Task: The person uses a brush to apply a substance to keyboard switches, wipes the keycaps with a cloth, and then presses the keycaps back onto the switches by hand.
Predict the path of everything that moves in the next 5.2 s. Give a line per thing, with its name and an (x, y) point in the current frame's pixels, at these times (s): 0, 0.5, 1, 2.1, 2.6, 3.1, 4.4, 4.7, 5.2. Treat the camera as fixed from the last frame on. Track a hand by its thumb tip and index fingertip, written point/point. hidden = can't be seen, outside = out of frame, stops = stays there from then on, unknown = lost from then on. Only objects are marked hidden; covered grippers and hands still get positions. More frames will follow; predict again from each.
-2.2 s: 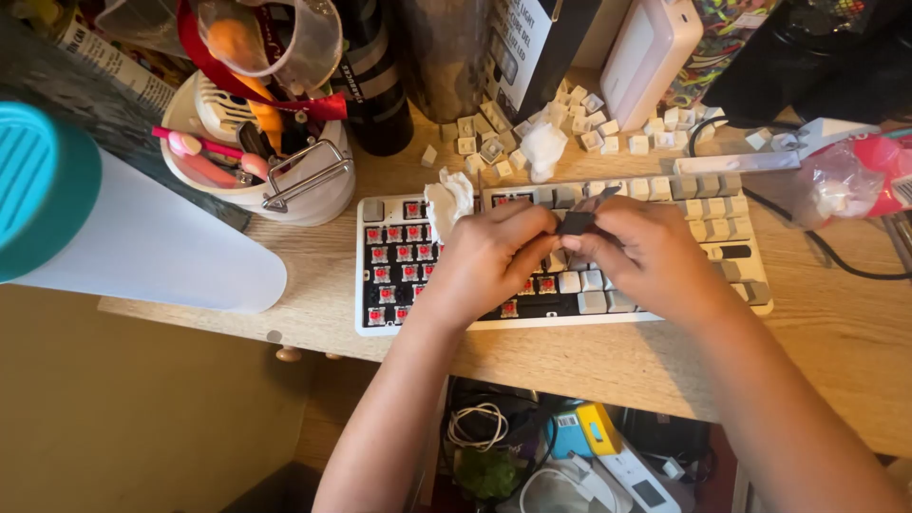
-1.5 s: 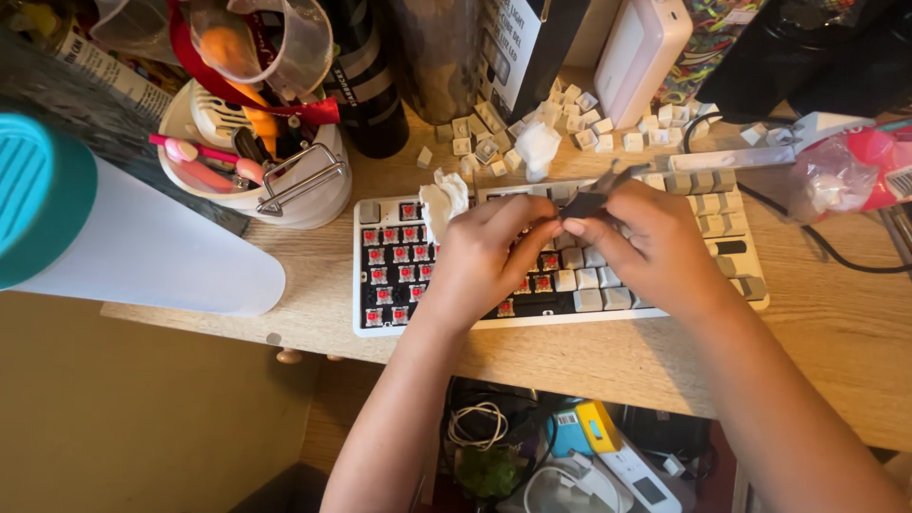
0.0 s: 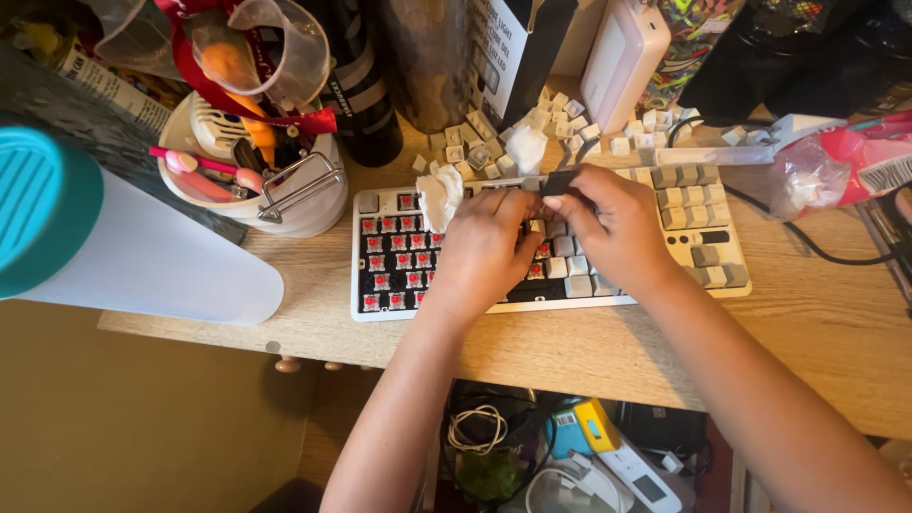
black keycap puller: (560, 181) (579, 161) (614, 161) (643, 176) (643, 176) (643, 176) hidden hidden hidden
white keycap: (536, 227) (537, 216) (516, 183) (470, 162) (486, 112) (563, 125) (555, 141) stops
thin lilac brush: hidden hidden hidden (493, 276) (503, 270) (704, 57) (662, 85) (641, 98) (687, 67)
left hand: (538, 235)/(531, 206) (540, 235)/(538, 187) (522, 193)/(512, 171) (474, 170)/(465, 147) (492, 128)/(480, 101) (548, 130)/(557, 96) (559, 150)/(553, 116) stops
right hand: (554, 199)/(553, 186) (564, 184)/(563, 178) (624, 191)/(627, 182) (533, 165)/(516, 143) (488, 273)/(507, 256) (613, 98)/(617, 76) (586, 119)/(586, 107) (578, 128)/(581, 117) (599, 107)/(601, 105)

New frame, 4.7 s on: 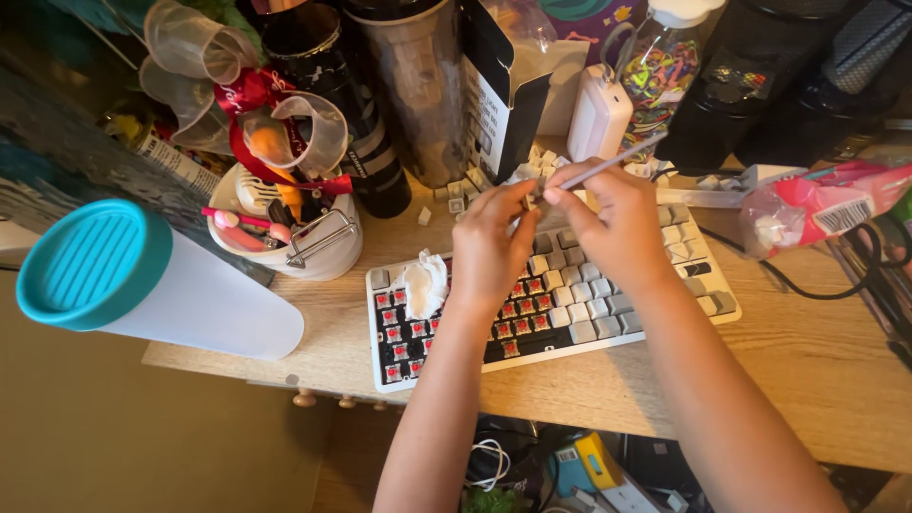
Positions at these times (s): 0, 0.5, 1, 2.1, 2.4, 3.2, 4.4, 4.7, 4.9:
white keycap: (530, 201) (535, 199) (532, 204) (540, 204) (529, 216) (508, 226) (493, 251) stops
thin lilac brush: (601, 168) (635, 145) (597, 154) (623, 148) (598, 153) (565, 225) (543, 236) (550, 240) (537, 254)
left hand: (535, 208)/(530, 180) (535, 208)/(531, 182) (537, 211)/(529, 185) (544, 212)/(530, 196) (544, 221)/(521, 213) (527, 235)/(505, 220) (492, 262)/(496, 241) stops
right hand: (555, 191)/(557, 181) (569, 174)/(572, 172) (552, 188)/(555, 185) (562, 178)/(561, 173) (548, 192)/(548, 186) (557, 258)/(552, 243) (532, 273)/(535, 261) (531, 275)/(532, 267) (522, 288)/(524, 279)

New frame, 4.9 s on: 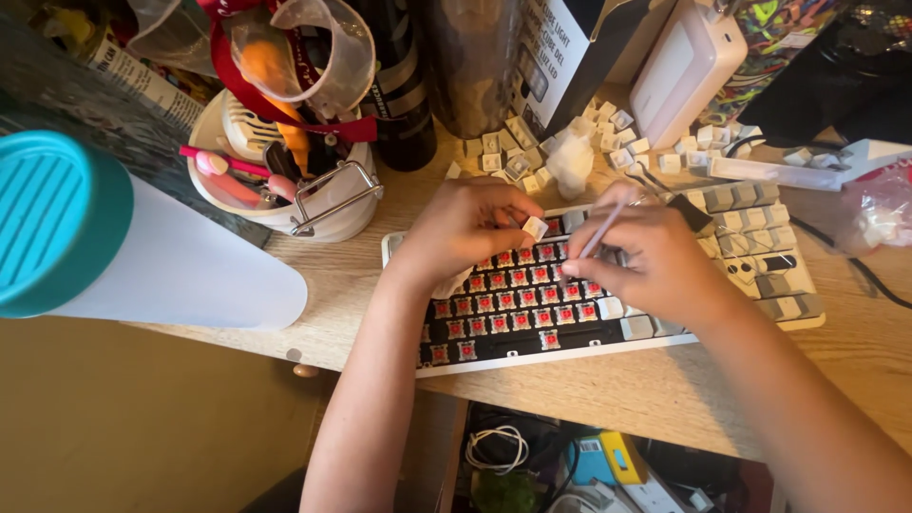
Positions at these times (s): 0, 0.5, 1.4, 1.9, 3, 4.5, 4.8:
white keycap: (534, 228) (535, 228) (537, 232) (535, 235) (549, 269) (526, 268) (526, 268)
thin lilac brush: (596, 238) (615, 219) (617, 238) (650, 228) (653, 202) (599, 266) (606, 272)
left hand: (530, 242)/(537, 214) (531, 242)/(537, 216) (534, 246)/(538, 219) (531, 252)/(536, 223) (561, 257)/(553, 247) (531, 261)/(536, 242) (531, 256)/(533, 235)
right hand: (567, 276)/(570, 265) (576, 262)/(579, 256) (594, 278)/(593, 265) (603, 277)/(594, 267) (596, 236)/(592, 223) (570, 291)/(570, 283) (572, 284)/(572, 283)

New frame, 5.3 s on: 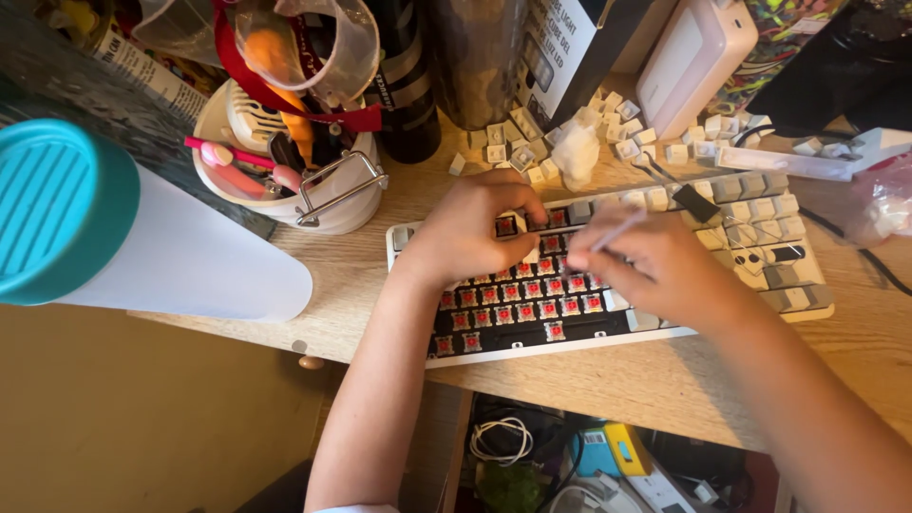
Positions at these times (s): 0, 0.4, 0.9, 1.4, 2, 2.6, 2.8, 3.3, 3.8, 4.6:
thin lilac brush: (603, 242) (624, 231) (653, 195) (659, 197) (600, 219) (618, 209) (599, 233) (587, 241) (641, 191) (616, 245)
left hand: (532, 242)/(534, 223) (533, 244)/(535, 224) (546, 256)/(541, 252) (557, 242)/(544, 244) (544, 222)/(538, 218) (541, 233)/(535, 225) (541, 234)/(534, 227) (542, 235)/(532, 228) (562, 259)/(553, 247) (541, 219)/(554, 157)
right hand: (576, 271)/(574, 264) (576, 246)/(578, 244) (602, 221)/(600, 221) (604, 224)/(600, 218) (573, 253)/(573, 242) (576, 258)/(577, 252) (574, 270)/(574, 263) (570, 270)/(569, 263) (596, 225)/(592, 212) (574, 281)/(570, 281)

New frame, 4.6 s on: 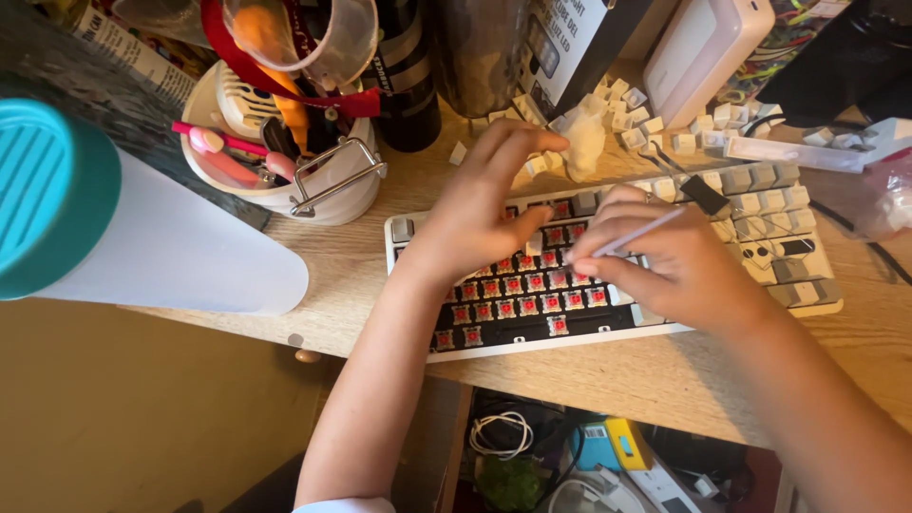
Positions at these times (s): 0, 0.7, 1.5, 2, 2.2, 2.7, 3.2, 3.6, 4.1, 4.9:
white keycap: (534, 244) (534, 244) (534, 244) (534, 244) (534, 244) (534, 244) (534, 244) (534, 244) (534, 244) (526, 178)
thin lilac brush: (623, 239) (587, 272) (589, 247) (606, 263) (628, 249) (629, 245) (621, 256) (644, 230) (630, 223) (602, 178)
left hand: (545, 212)/(560, 148) (542, 215)/(552, 163) (546, 220)/(552, 188) (543, 226)/(551, 195) (542, 226)/(550, 194) (543, 227)/(549, 197) (546, 228)/(551, 199) (542, 230)/(548, 199) (545, 229)/(551, 205) (530, 183)/(524, 167)
right hand: (578, 276)/(575, 276) (557, 297)/(550, 295) (565, 273)/(560, 270) (582, 294)/(582, 297) (586, 285)/(582, 284) (595, 282)/(596, 281) (601, 285)/(601, 286) (608, 259)/(603, 257) (594, 246)/(591, 245) (581, 212)/(578, 206)

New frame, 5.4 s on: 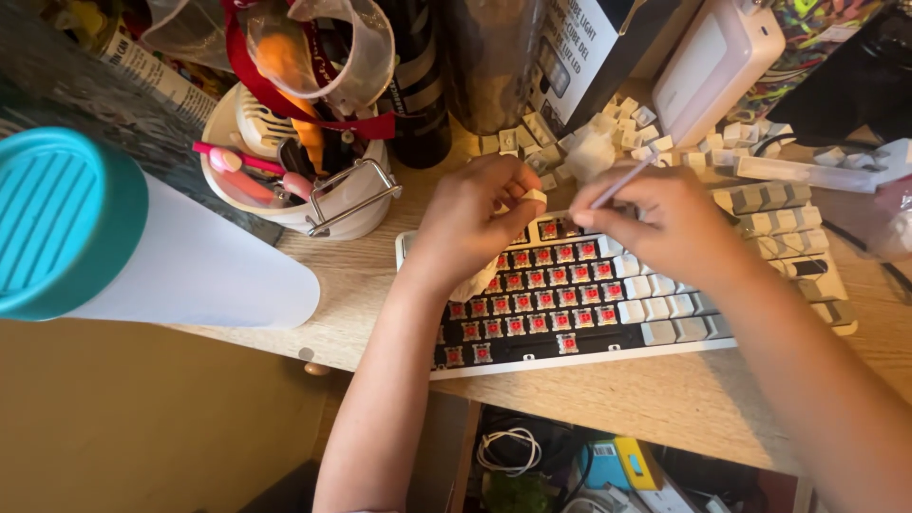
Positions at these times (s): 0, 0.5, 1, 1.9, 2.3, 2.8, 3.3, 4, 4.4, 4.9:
white keycap: (536, 200) (539, 203) (538, 203) (537, 205) (535, 204) (551, 233) (542, 263) stops
thin lilac brush: (614, 188) (634, 177) (626, 200) (635, 200) (641, 197) (671, 152) (653, 158) (672, 151) (686, 144) (641, 199)
left hand: (539, 206)/(533, 189) (542, 212)/(540, 191) (542, 210)/(539, 192) (541, 211)/(537, 192) (541, 212)/(534, 192) (553, 239)/(558, 223) (570, 225)/(558, 219) (540, 199)/(542, 194) (521, 178)/(534, 162) (538, 270)/(530, 253)
right hand: (579, 211)/(576, 210) (597, 201)/(589, 195) (608, 234)/(597, 225) (597, 231)/(592, 228) (603, 236)/(592, 230) (631, 177)/(624, 173) (629, 174)/(622, 173) (621, 172)/(614, 164) (629, 166)/(622, 155) (604, 238)/(594, 234)

